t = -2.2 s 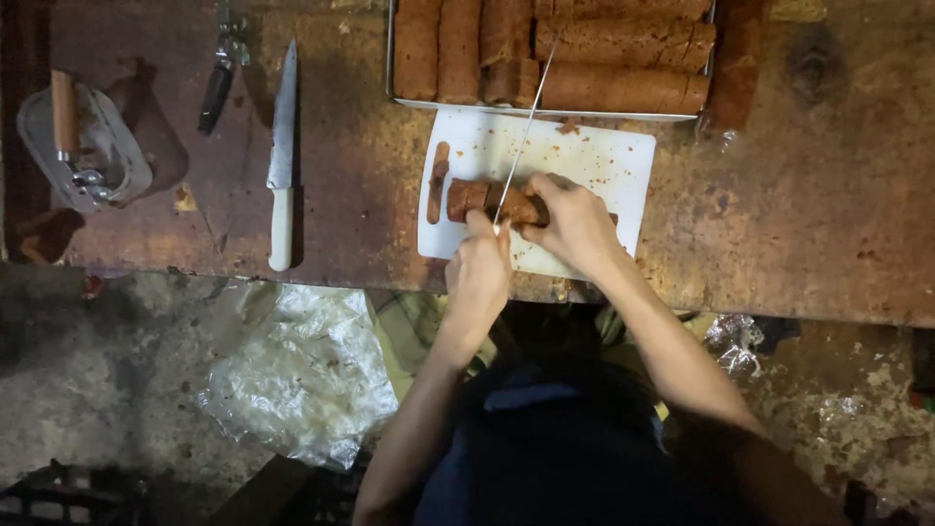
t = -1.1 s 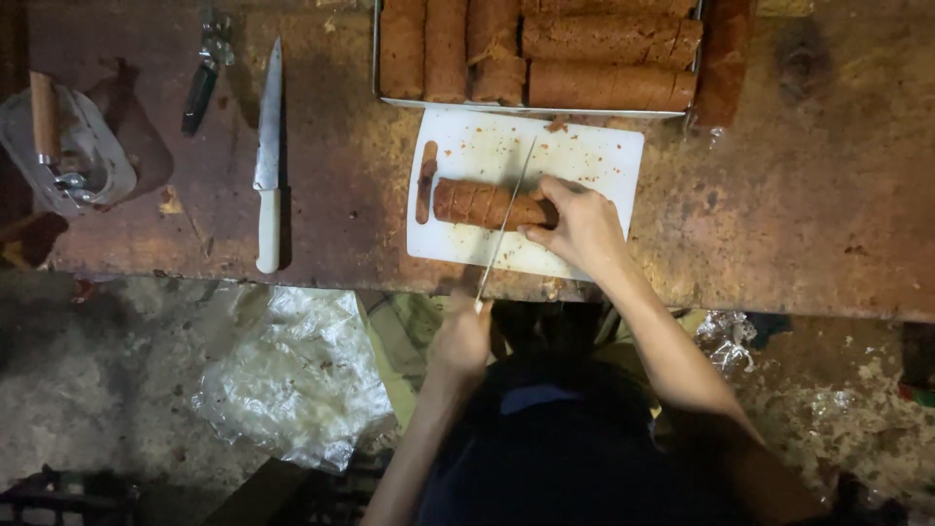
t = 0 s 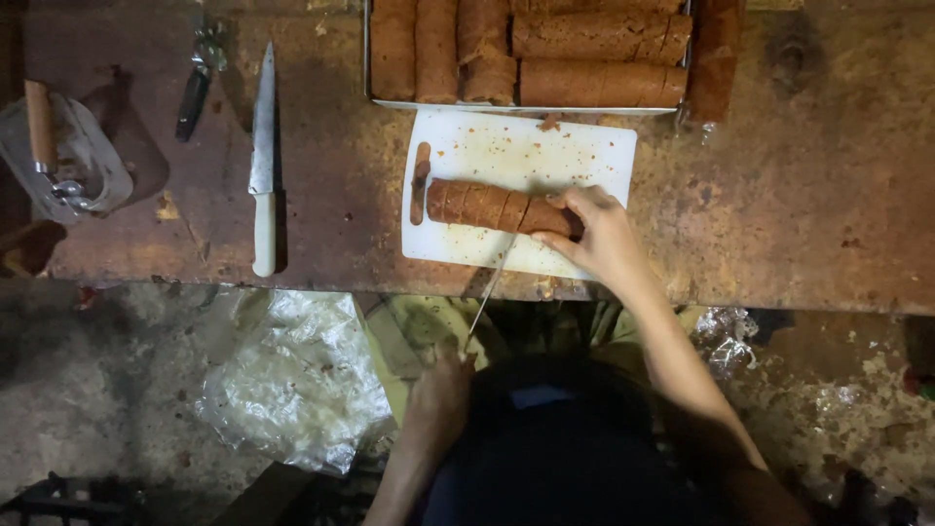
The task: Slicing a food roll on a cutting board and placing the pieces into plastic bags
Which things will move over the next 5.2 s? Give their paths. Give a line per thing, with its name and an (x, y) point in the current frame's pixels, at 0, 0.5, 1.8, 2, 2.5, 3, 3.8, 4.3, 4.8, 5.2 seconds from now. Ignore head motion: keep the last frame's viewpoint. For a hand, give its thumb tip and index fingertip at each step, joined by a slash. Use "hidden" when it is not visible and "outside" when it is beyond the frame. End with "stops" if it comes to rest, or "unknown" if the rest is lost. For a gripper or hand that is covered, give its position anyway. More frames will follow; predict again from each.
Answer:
white-handled knife: (482, 307) (565, 193) (525, 282) (509, 302) (592, 218) (513, 311) (365, 185) stops
brown food roll: (504, 209) (508, 207) (512, 211) (513, 213) (513, 210) (514, 210) (513, 211) outside outside outside
clear plastic wrapper: (713, 73) (713, 73) (713, 73) (713, 73) (713, 73) (713, 73) (713, 73) (713, 73) (713, 73) (710, 40)
left hand: (473, 359)/(458, 357) (557, 242)/(531, 248) (511, 326)/(495, 327) (502, 342)/(483, 342) (574, 269)/(554, 262) (499, 354)/(471, 345) (477, 224)/(465, 169) unknown
right hand: (538, 240)/(553, 208) (561, 251)/(568, 226) (573, 251)/(584, 228) (576, 251)/(593, 220) (587, 255)/(597, 234) (613, 246)/(624, 221) (559, 252)/(560, 202) outside outside (691, 49)/outside

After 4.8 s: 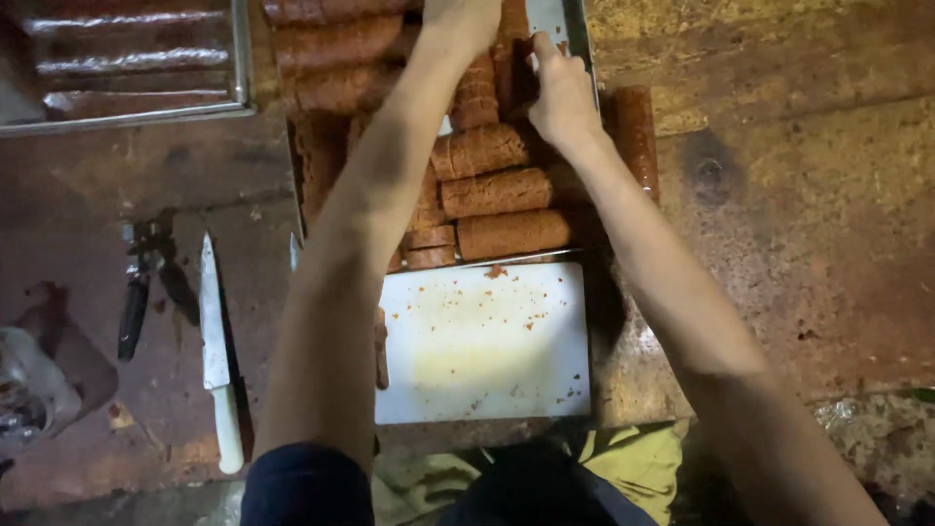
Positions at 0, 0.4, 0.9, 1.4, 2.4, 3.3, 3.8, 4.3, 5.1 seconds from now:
white-handled knife: (295, 251) (295, 251) (295, 251) (295, 251) (295, 251) (377, 309) (417, 337) (418, 463) (435, 413)
brown food roll: (513, 51) (515, 77) (515, 77) (515, 77) (515, 77) hidden hidden hidden hidden
brown food roll: (636, 153) (634, 146) (602, 241) (533, 319) (499, 324) (495, 324) (499, 320) (491, 327) (490, 324)
clear plastic wrapper: (638, 161) (634, 146) (601, 253) (477, 407) outside outside stops
left hand: (461, 40)/outside (387, 312)/(398, 305) (528, 418)/(498, 358) (416, 481)/(426, 449) outside (353, 440)/(305, 427) (427, 395)/(413, 401) (433, 520)/(407, 497) (445, 453)/(436, 459)
right hand: (553, 101)/(537, 57) (616, 192)/(667, 128) (549, 328)/(604, 266) (513, 378)/(500, 316) (460, 421)/(435, 364) (439, 417)/(427, 370) (442, 403)/(437, 360) (443, 407)/(434, 369) (461, 393)/(457, 352)

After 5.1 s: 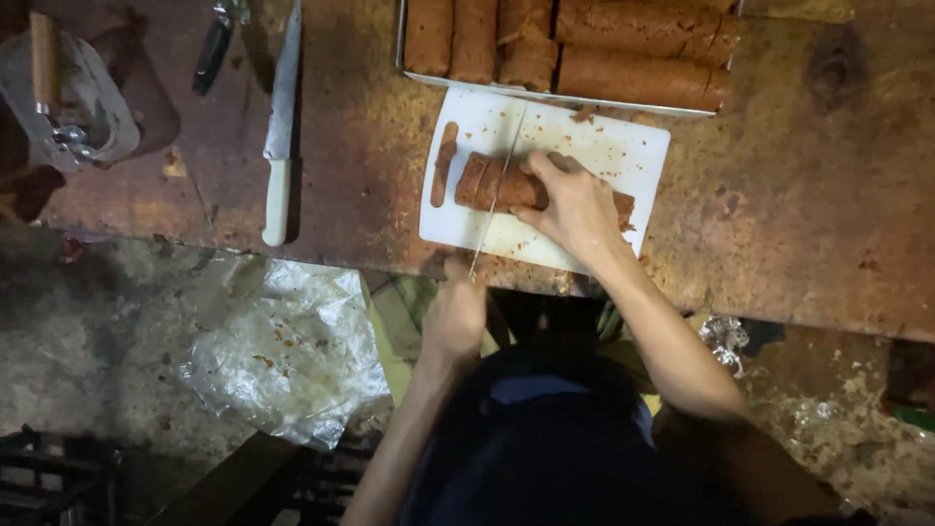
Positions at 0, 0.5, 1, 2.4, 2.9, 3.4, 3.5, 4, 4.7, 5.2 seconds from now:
white-handled knife: (486, 228) (505, 204) (483, 274) (542, 212) (512, 269) (576, 205) (585, 189) (513, 284) (568, 238) (588, 233)
left hand: (485, 268)/(469, 282) (506, 259)/(486, 257) (479, 325)/(455, 313) (537, 258)/(517, 262) (521, 306)/(492, 310) (570, 251)/(544, 254) (580, 227)/(552, 232) (505, 330)/(486, 343) (555, 283)/(534, 289) (578, 288)/(553, 286)
right hand: (516, 216)/(526, 172) (538, 226)/(547, 176) (538, 217)/(548, 175) (569, 234)/(587, 185) (566, 230)/(585, 196) (582, 237)/(606, 207) (584, 235)/(602, 208) (583, 253)/(608, 207) (598, 243)/(617, 213) (612, 246)/(638, 204)

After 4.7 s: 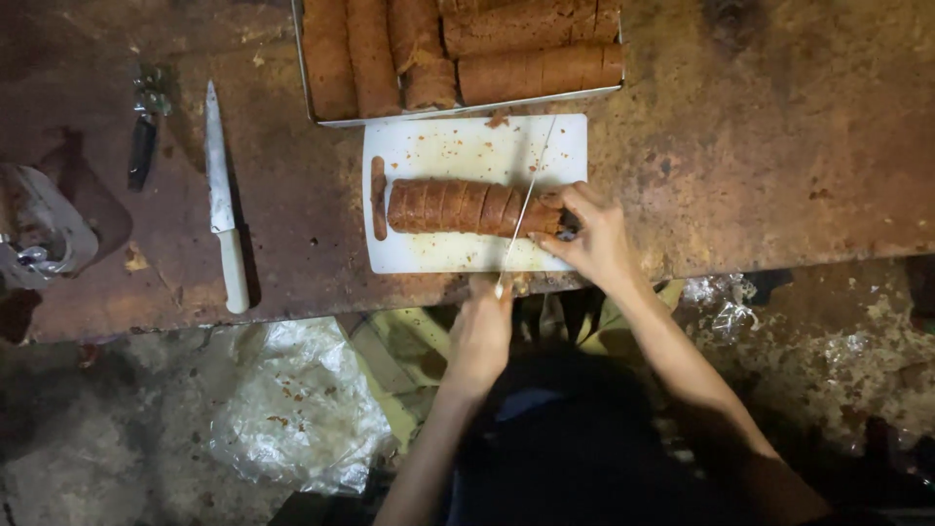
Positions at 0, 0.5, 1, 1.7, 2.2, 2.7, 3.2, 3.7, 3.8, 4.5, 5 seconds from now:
white-handled knife: (514, 241) (530, 232) (537, 232) (303, 212) (288, 186) stops
brown food roll: (476, 207) (479, 207) (476, 207) (476, 205) (481, 185) outside outside outside outside hidden hidden
metal tray of sliced rolls: (459, 53) (459, 53) (459, 53) (459, 53) (459, 53) (459, 53) (459, 53) outside outside outside outside
left hand: (506, 289)/(491, 299) (526, 290)/(505, 292) (529, 278)/(515, 278) (338, 250)/(315, 263) (461, 213)/(450, 152) outside outside (304, 31)/(308, 71) (303, 28)/(311, 72) (711, 51)/(725, 27) (460, 109)/(470, 102)
right hand: (536, 240)/(544, 209) (546, 242)/(556, 197) (548, 240)/(556, 217) (537, 243)/(530, 187) (523, 230)/(514, 166) outside outside (601, 10)/(620, 60) (607, 2)/(625, 61) outside/(933, 218) (721, 84)/(725, 82)

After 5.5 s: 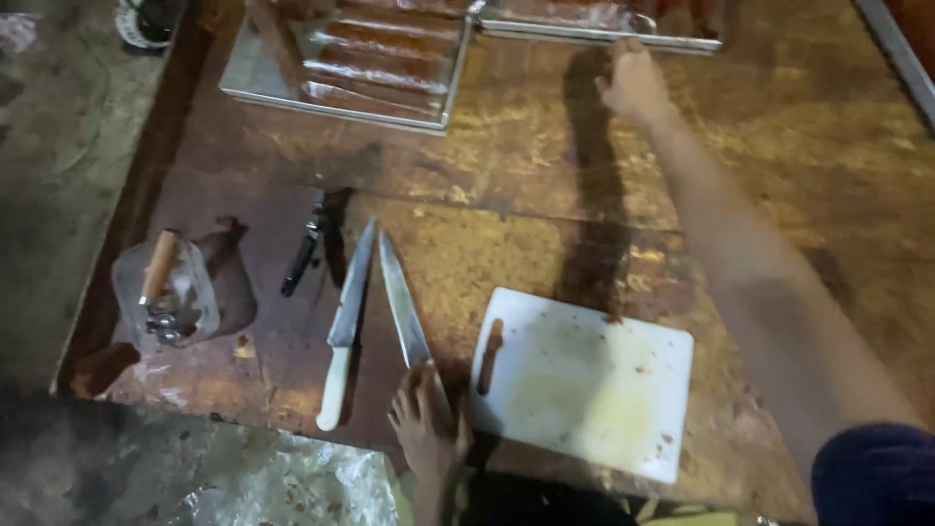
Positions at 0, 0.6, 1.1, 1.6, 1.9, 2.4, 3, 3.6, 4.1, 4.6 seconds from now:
metal tray of wrapped rolls: (599, 18) (601, 15) (608, 103) (626, 195) (631, 202) stops
pair of plastic-wrapped rolls: hidden (699, 13) (699, 13) (699, 13) (704, 187) (713, 185) (849, 251) (918, 442) stops
plastic-wrapped roll: hidden (665, 213) (665, 213) (665, 213) (665, 213) (665, 213) (665, 213) (665, 210) (921, 219) hidden
left hand: (462, 398)/(430, 363) (456, 390)/(428, 362) (449, 396)/(429, 375) (453, 402)/(432, 385) stops
right hand: (599, 81)/(613, 52) (613, 46)/(623, 35) (605, 187)/(610, 183) (609, 287)/(625, 286) (680, 263)/(743, 242) (666, 226)/(769, 185) (775, 254)/(895, 231) (649, 261)/(684, 217) (864, 259)/(924, 236) (710, 284)/(747, 227)

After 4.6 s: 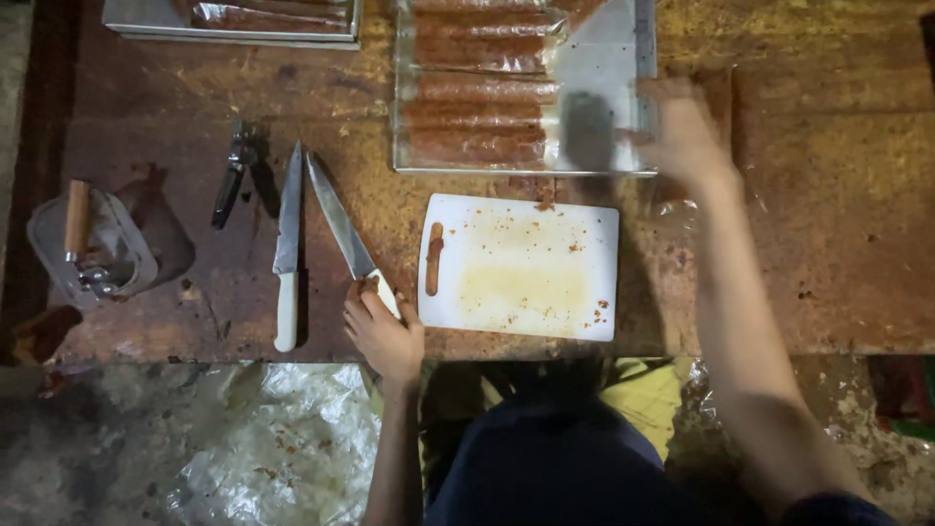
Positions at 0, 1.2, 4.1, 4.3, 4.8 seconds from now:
pair of plastic-wrapped rolls: (478, 131) (738, 82) hidden (732, 126) (732, 126)
right hand: (614, 144)/(642, 84) (690, 129)/(808, 78) unknown

